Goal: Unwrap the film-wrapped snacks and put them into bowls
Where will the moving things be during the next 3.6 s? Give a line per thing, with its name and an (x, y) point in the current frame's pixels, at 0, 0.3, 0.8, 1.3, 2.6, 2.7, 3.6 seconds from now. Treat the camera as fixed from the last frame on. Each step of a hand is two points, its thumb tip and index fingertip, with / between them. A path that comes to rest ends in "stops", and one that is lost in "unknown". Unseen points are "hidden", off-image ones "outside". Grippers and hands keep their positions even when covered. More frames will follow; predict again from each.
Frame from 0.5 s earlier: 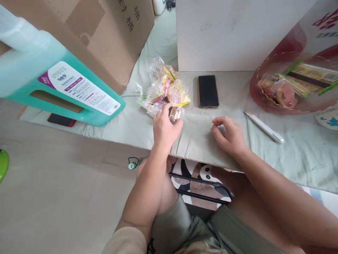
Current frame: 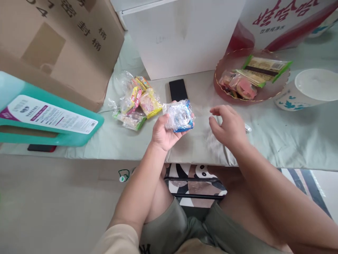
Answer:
blue snack packet wrapped in clear film: (179, 116) (181, 112) (186, 109) (178, 114) (188, 125) (189, 128) (178, 110)
white utility knife: (247, 128) (229, 117) (205, 112) (187, 120) (227, 112) stops
left hand: (170, 110)/(182, 105) (182, 113)/(183, 102) (188, 115)/(182, 97) (174, 112)/(174, 100) (189, 122)/(192, 114) (190, 124)/(194, 118) (168, 101)/(177, 103)
right hand: (212, 119)/(210, 114) (230, 122)/(231, 117) (206, 118)/(204, 124) (185, 123)/(186, 131) (204, 113)/(202, 115) (211, 106)/(210, 111) (202, 124)/(197, 125)

